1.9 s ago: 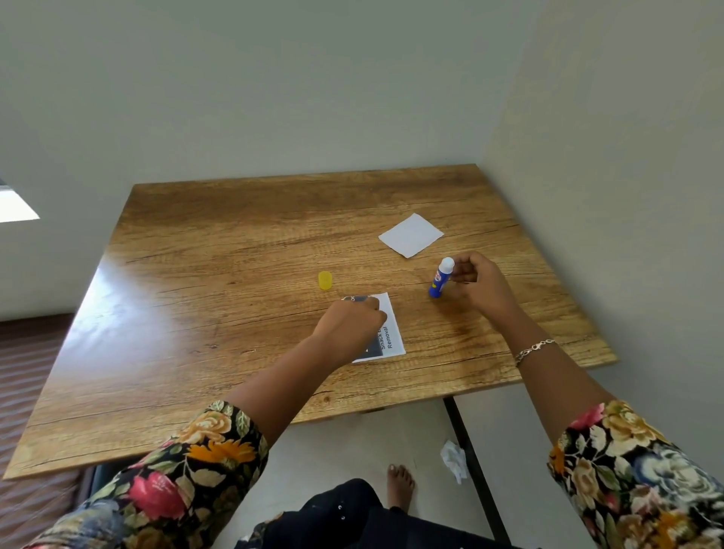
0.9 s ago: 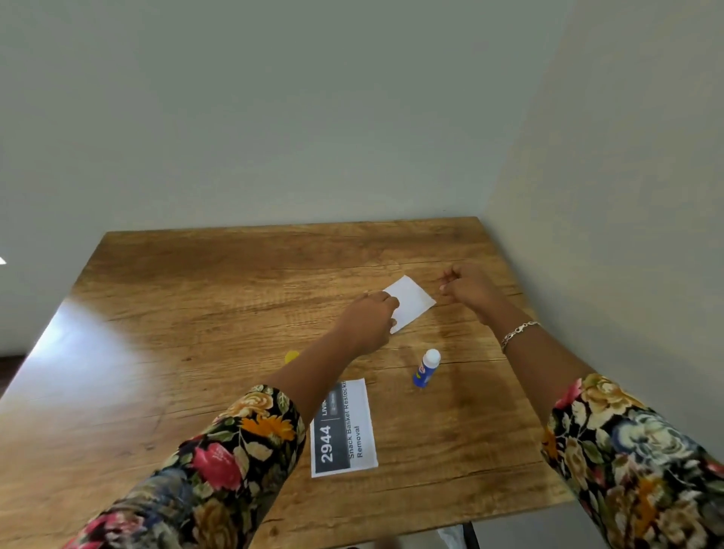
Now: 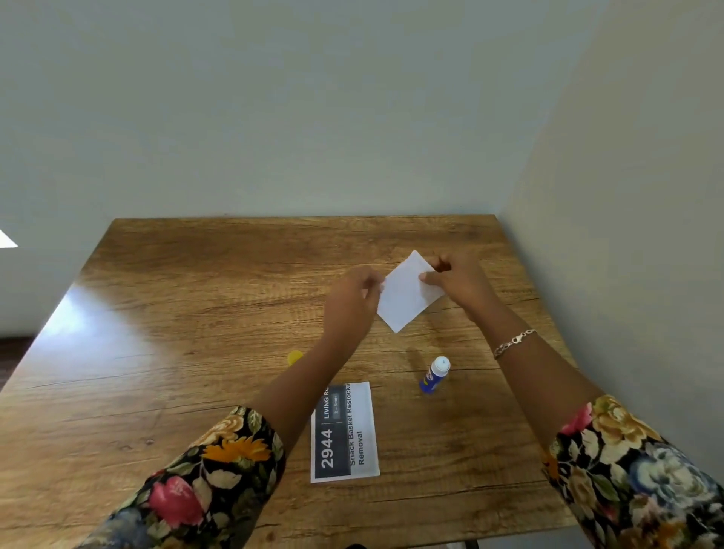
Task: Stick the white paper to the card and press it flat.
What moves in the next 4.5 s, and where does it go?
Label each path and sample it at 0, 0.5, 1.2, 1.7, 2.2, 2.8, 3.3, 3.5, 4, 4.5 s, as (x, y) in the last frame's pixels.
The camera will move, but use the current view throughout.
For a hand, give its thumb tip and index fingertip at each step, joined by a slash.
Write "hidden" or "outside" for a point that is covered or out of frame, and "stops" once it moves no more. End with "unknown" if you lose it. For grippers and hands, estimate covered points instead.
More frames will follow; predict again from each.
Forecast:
white paper: (405, 292) (354, 329) (318, 412) (333, 414) (350, 424) (349, 428) (348, 425) (348, 425) (344, 431) (344, 434)
left hand: (374, 282)/(377, 278) (308, 319)/(316, 283) (258, 356)/(281, 377) (305, 394)/(301, 400) (276, 402)/(284, 406) (282, 403)/(298, 405) (288, 406)/(302, 409) (287, 407)/(301, 410) (292, 415)/(303, 411) (324, 438)/(310, 404)
right hand: (421, 274)/(425, 276) (379, 307)/(376, 309) (356, 378)/(350, 371) (345, 380)/(349, 355) (360, 409)/(363, 390) (356, 413)/(361, 394) (358, 413)/(362, 396) (354, 413)/(362, 395) (350, 415)/(357, 399) (347, 412)/(360, 393)

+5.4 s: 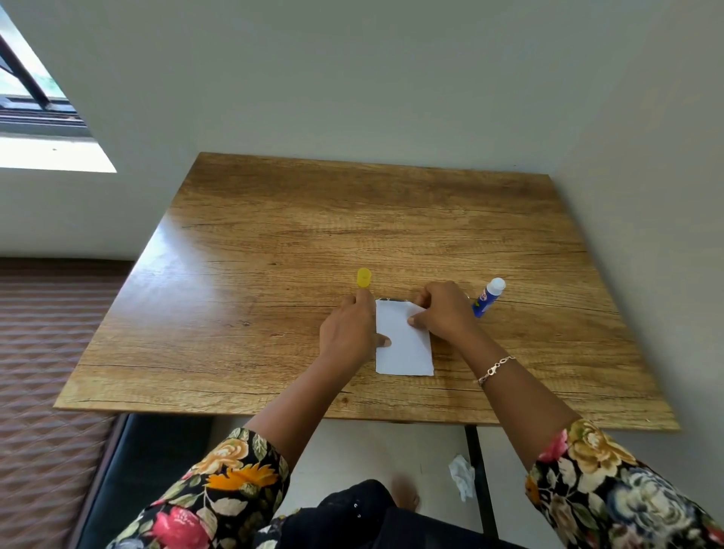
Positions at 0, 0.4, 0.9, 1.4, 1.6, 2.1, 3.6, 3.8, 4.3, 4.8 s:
white paper: (404, 338) (405, 328) (405, 305) (401, 304) (397, 304) (390, 297) (413, 309) (409, 302) (405, 299) (403, 297)
left hand: (388, 338)/(370, 304) (385, 305)/(371, 285) (388, 260)/(389, 269) (393, 251)/(393, 272) (391, 254)/(387, 269) (385, 251)/(389, 261) (404, 260)/(398, 266) (394, 255)/(392, 259) (394, 254)/(393, 258) (400, 272)/(403, 259)
right hand: (408, 318)/(415, 312) (408, 297)/(414, 293) (412, 268)/(426, 258) (405, 266)/(407, 250) (401, 267)/(403, 264) (393, 267)/(399, 266) (402, 260)/(405, 264) (403, 259)/(407, 262) (392, 262)/(397, 259) (409, 270)/(414, 268)

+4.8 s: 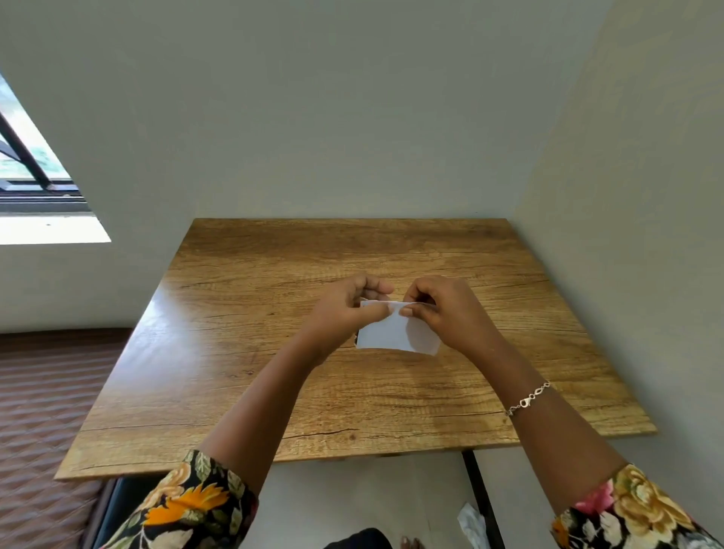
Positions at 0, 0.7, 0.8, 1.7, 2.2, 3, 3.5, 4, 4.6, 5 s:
white paper: (398, 329) (392, 327) (392, 319) (390, 321) (391, 311) (400, 314) (392, 309) (392, 303) (404, 275) (432, 254)
left hand: (394, 307)/(395, 295) (399, 305)/(395, 301) (393, 295)/(389, 296) (408, 283)/(397, 273) (399, 275)/(391, 267) (400, 275)/(400, 270) (383, 276)/(372, 286) (363, 277)/(367, 274) (367, 269)/(371, 261) (401, 249)/(401, 244)
right hand: (401, 306)/(405, 304) (396, 300)/(401, 299) (401, 290)/(404, 285) (404, 283)/(411, 287) (408, 286)/(412, 290) (401, 300)/(408, 300) (404, 309)/(417, 310) (416, 307)/(417, 299) (430, 275)/(430, 266) (450, 258)/(449, 250)

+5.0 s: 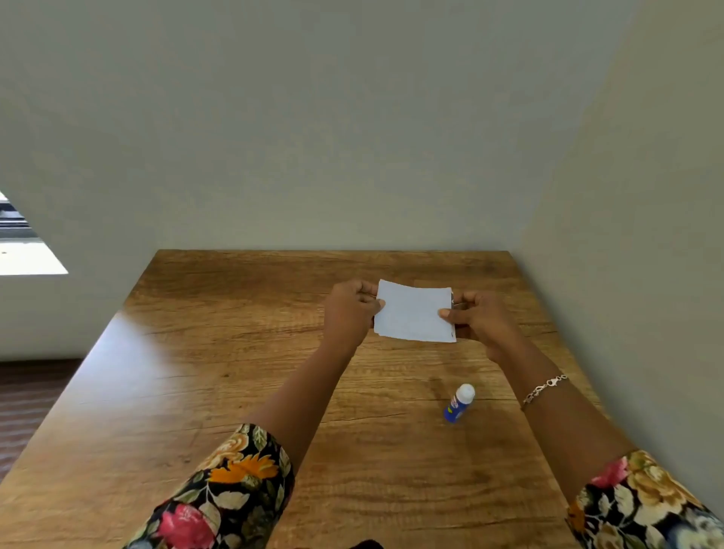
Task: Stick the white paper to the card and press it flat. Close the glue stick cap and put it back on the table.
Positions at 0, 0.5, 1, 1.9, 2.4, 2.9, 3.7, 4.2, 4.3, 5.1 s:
white paper: (414, 312) (404, 332) (402, 338) stops
blue glue stick: (459, 403) (459, 403) (459, 403) (459, 403) (459, 403) (459, 403) (461, 394) (444, 380) (439, 375) (428, 350)
yellow glue cap: (330, 382) (330, 382) (330, 382) (330, 382) (330, 384) (381, 386) (486, 376) (490, 371) (486, 380) hidden
left hand: (378, 303)/(379, 296) (372, 324)/(371, 316) (368, 330)/(362, 308) (334, 379)/(312, 331) (330, 412)/(301, 348) (359, 426)/(337, 358) (473, 408)/(468, 382) (457, 384)/(452, 372) (451, 377)/(445, 366) (440, 351)/(442, 344)
right hand: (438, 312)/(437, 303) (424, 333)/(429, 317) (417, 337)/(422, 317) (363, 364)/(363, 329) (322, 404)/(311, 371) (358, 392)/(352, 375) (486, 381)/(484, 367) (493, 359)/(479, 356) (490, 368)/(474, 365) (424, 386)/(419, 381)

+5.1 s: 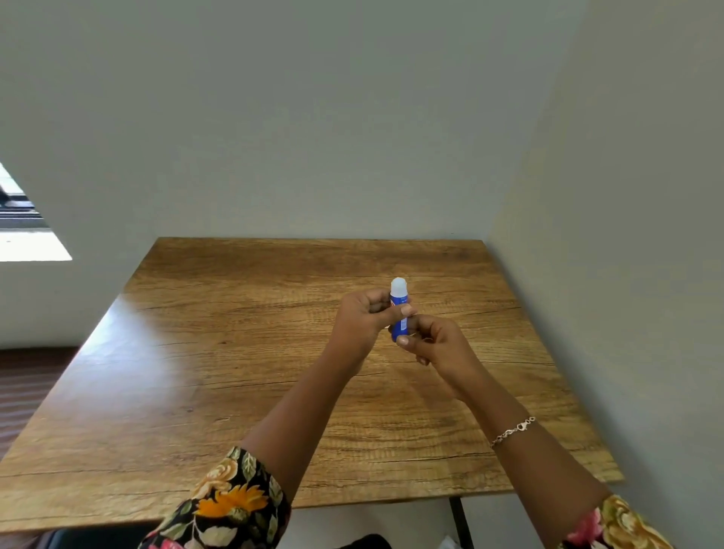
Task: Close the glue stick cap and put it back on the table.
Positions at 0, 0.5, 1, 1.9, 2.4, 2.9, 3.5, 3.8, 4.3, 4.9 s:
blue glue stick: (399, 309) (381, 312) (358, 325) (330, 327) (315, 323) (301, 324) (312, 327) (314, 327) (325, 325) (330, 300)
left hand: (408, 307)/(410, 302) (391, 307)/(399, 299) (362, 327)/(369, 316) (325, 331)/(340, 314) (312, 329)/(324, 313) (291, 325)/(309, 313) (304, 329)/(326, 318) (308, 331)/(330, 320) (319, 334)/(338, 306) (331, 304)/(345, 284)
right hand: (396, 339)/(392, 334) (382, 336)/(371, 322) (339, 359)/(354, 348) (301, 362)/(319, 323) (289, 359)/(300, 343) (297, 359)/(290, 336) (299, 361)/(292, 335) (297, 367)/(292, 348) (303, 358)/(295, 345) (321, 331)/(317, 304)

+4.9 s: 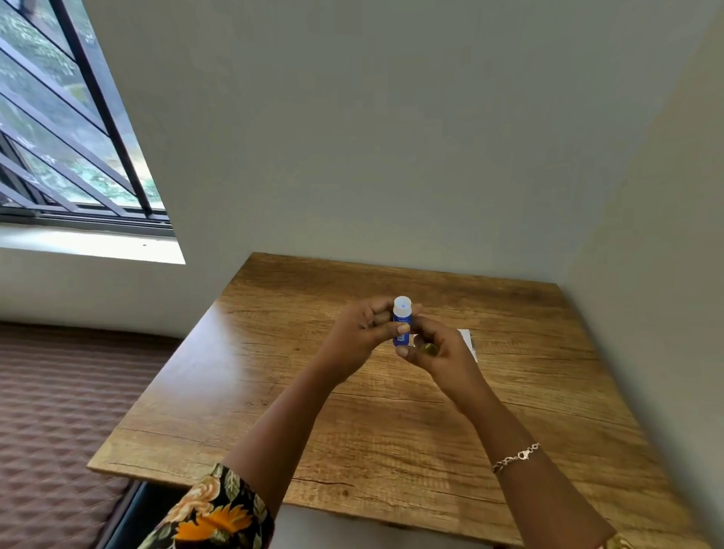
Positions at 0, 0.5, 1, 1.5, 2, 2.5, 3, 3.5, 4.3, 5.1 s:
blue glue stick: (402, 321) (414, 327) (423, 336) (424, 356) (432, 332) (428, 328) (395, 311) (369, 309) (369, 316) (365, 325)
yellow glue cap: (431, 349) (436, 347) (441, 359) (446, 372) (450, 354) (442, 355) (423, 347) (404, 339) (385, 296) (371, 310)
left hand: (405, 324)/(420, 308) (416, 332)/(427, 319) (427, 347)/(436, 332) (431, 369)/(436, 353) (441, 348)/(443, 335) (439, 341)/(431, 329) (405, 318)/(399, 306) (382, 310)/(372, 299) (382, 324)/(377, 309) (382, 327)/(375, 314)
right hand: (392, 349)/(391, 323) (397, 352)/(412, 334) (405, 362)/(403, 335) (413, 372)/(410, 356) (415, 361)/(421, 333) (406, 354)/(419, 337) (386, 333)/(387, 323) (381, 346)/(385, 326) (388, 300)/(377, 283) (371, 306)/(357, 295)

